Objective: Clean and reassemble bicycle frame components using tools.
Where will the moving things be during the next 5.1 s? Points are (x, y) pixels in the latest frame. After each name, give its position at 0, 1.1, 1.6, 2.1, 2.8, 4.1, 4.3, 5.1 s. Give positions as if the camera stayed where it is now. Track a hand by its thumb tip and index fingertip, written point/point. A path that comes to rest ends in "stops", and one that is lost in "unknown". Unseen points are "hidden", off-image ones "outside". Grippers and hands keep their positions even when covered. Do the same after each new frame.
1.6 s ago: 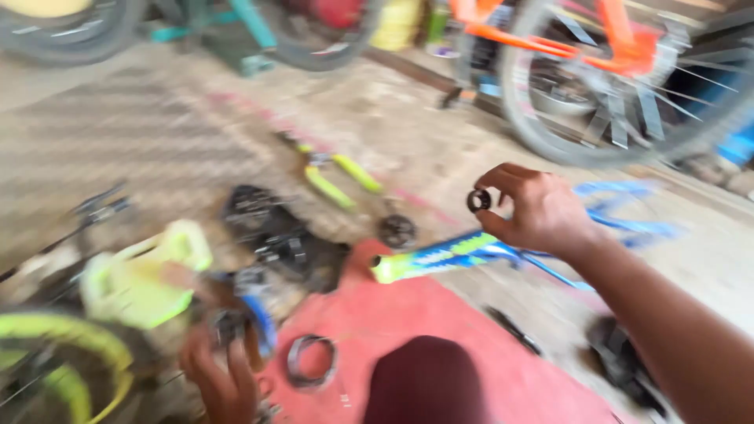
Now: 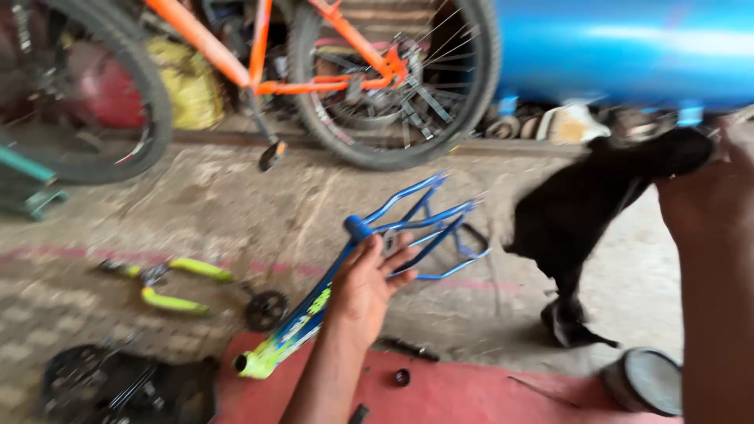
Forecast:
black and silver bearing cup: (390, 243) hidden hidden (383, 202) hidden (412, 183) (415, 184) (426, 188)
dark cloth rag: (577, 218) (422, 284) (434, 286) (442, 289) (434, 313) (438, 284) (434, 285) (432, 289)
left hand: (376, 239)/(395, 234) (392, 216)/(412, 216) (406, 222)/(416, 205) (375, 211)/(379, 187) (395, 217)/(409, 200) (419, 202)/(389, 149) (432, 215)/(413, 160) (419, 207)/(424, 180)
right hand: (703, 136)/(684, 112) (417, 272)/(421, 253) (425, 259)/(423, 237) (447, 227)/(465, 217) (426, 245)/(405, 201) (457, 186)/(440, 173) (442, 203)/(433, 175) (445, 199)/(434, 168)

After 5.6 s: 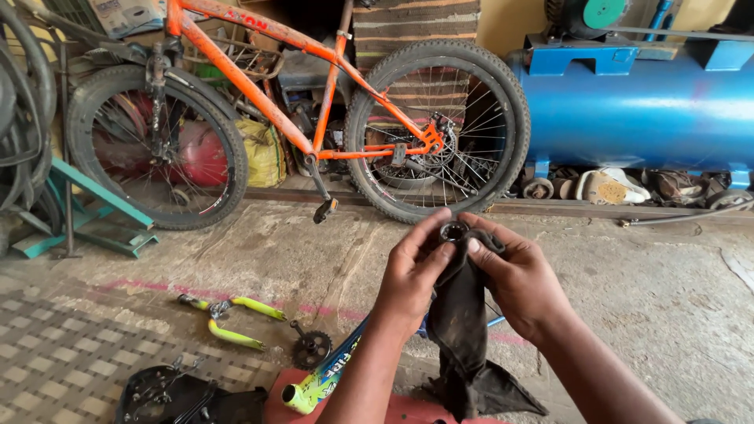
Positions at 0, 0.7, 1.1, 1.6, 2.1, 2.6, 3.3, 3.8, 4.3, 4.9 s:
dark cloth rag: (462, 324) (467, 324) (471, 324) (465, 322) (467, 325) (464, 324) (461, 324) (453, 325) (467, 325) (480, 318)
left hand: (453, 249)/(452, 216) (452, 247)/(455, 219) (453, 248)/(452, 227) (451, 242)/(450, 216) (445, 241)/(454, 225) (440, 241)/(440, 224) (440, 240)/(449, 234) (423, 233)/(435, 230) (446, 247)/(460, 232) (450, 252)/(439, 210)
right hand: (478, 238)/(465, 221) (479, 235)/(468, 227) (479, 241)/(469, 224) (476, 238)/(461, 217) (481, 238)/(469, 231) (478, 241)/(463, 224) (475, 244)/(463, 228) (461, 252)/(446, 228) (481, 240)/(469, 231) (494, 231)/(508, 221)

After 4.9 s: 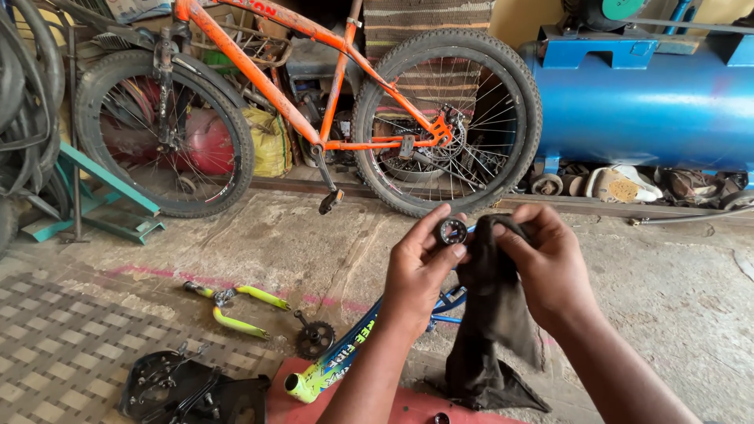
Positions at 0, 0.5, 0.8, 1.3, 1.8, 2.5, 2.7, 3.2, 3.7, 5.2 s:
black and silver bearing cup: (451, 232) (472, 246) (479, 259) (492, 277) (433, 265) (441, 260) (450, 253) (451, 234) (451, 235) hidden
dark cloth rag: (492, 316) (478, 319) (503, 314) (518, 305) (543, 361) stops
flat metal ring bracket: hidden hidden hidden outside outside outside outside hidden hidden (404, 257)
left hand: (461, 248)/(450, 205) (474, 266)/(472, 216) (482, 275)/(464, 200) (492, 303)/(505, 243) (445, 267)/(440, 250) (429, 255)/(427, 267) (416, 301)/(418, 312) outside unknown
right hand: (506, 228)/(521, 218) (481, 243)/(493, 236) (519, 220)/(525, 215) (549, 216)/(559, 206) (504, 267)/(499, 230) (440, 273)/(437, 245) (438, 264)/(443, 239) (446, 243)/(459, 222) (445, 246)/(461, 222) (428, 297)/(419, 299)

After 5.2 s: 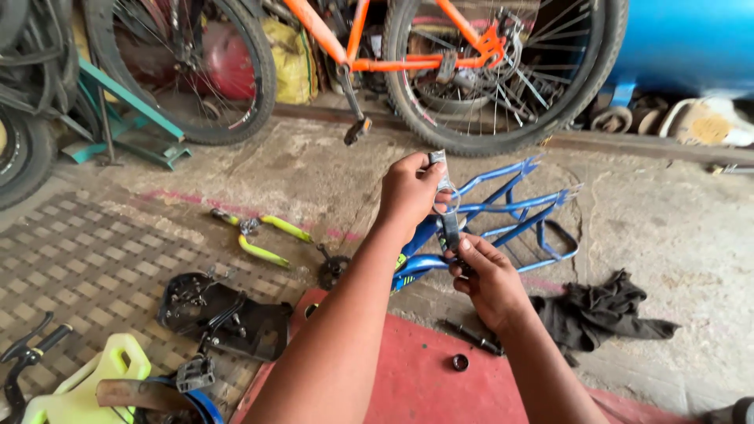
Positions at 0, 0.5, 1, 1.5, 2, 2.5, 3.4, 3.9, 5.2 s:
black and silver bearing cup: hidden hidden hidden hidden hidden hidden (456, 261) (441, 228) (436, 223)
flat metal ring bracket: (445, 201) (452, 200) (463, 187) (476, 189) (478, 260) (431, 199) (418, 197) (422, 193) (420, 187)
left hand: (441, 166)/(443, 174) (439, 158)/(443, 166) (460, 176)/(455, 166) (437, 165)/(432, 164) (448, 258)/(445, 238) (427, 207)/(425, 205) (432, 209)/(427, 200) stops
right hand: (464, 243)/(453, 245) (467, 239)/(460, 231) (480, 232)/(471, 231) (487, 233)/(485, 226) (476, 235)/(485, 227) (484, 223)/(479, 239) (450, 265)/(458, 250) (434, 238)/(448, 224) (427, 228)/(443, 226)

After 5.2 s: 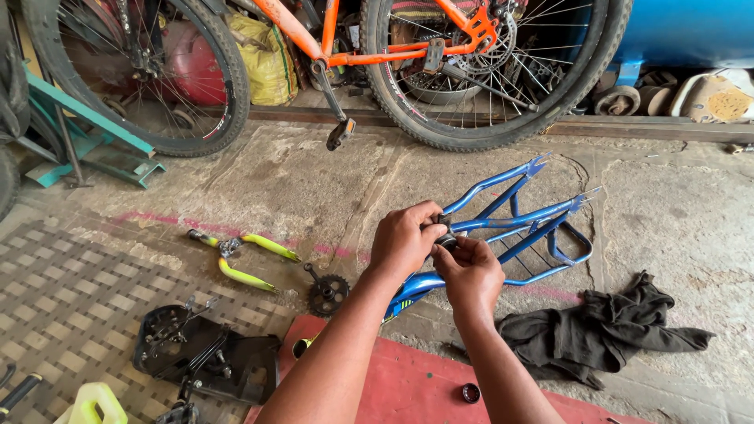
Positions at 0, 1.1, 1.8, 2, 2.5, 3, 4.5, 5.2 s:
black and silver bearing cup: (447, 240) (453, 240) (445, 243) (448, 243) (452, 239) (450, 240) hidden (440, 226)
flat metal ring bracket: (442, 232) hidden (442, 230) (444, 230) (447, 228) (447, 229) (445, 241) (435, 211)
right hand: (437, 248)/(454, 242) (441, 245)/(460, 237) (437, 246)/(459, 242) (443, 242)/(458, 245) (448, 243)/(462, 247) (446, 244)/(456, 245) (454, 282)/(471, 275) (432, 228)/(451, 226)

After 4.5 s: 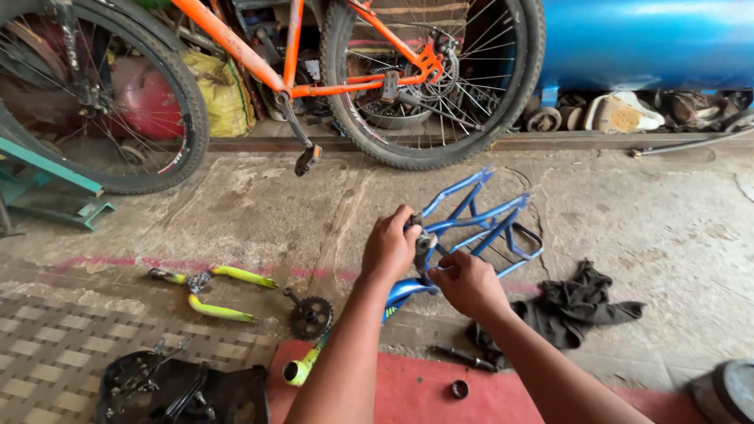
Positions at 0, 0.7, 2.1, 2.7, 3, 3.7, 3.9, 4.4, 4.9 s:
black and silver bearing cup: hidden (415, 229) (404, 213) (402, 211) (401, 210) (403, 208) (403, 208) hidden hidden
flat metal ring bracket: (422, 240) (410, 215) (398, 204) (398, 200) stops
blue and lime bicycle frame: (412, 280) (403, 267) (395, 263) stops
left hand: (418, 226)/(411, 217) (409, 210)/(404, 202) (392, 194)/(389, 189) (393, 193)/(390, 185) (395, 194)/(392, 185) (392, 189)/(389, 185) stops
right hand: (432, 276)/(446, 269) (408, 231)/(424, 228) (392, 217)/(406, 206) (391, 213)/(406, 203) (394, 216)/(407, 207) (392, 208)/(407, 198) (395, 209)/(410, 213) (397, 209)/(411, 218) (399, 201)/(409, 221)

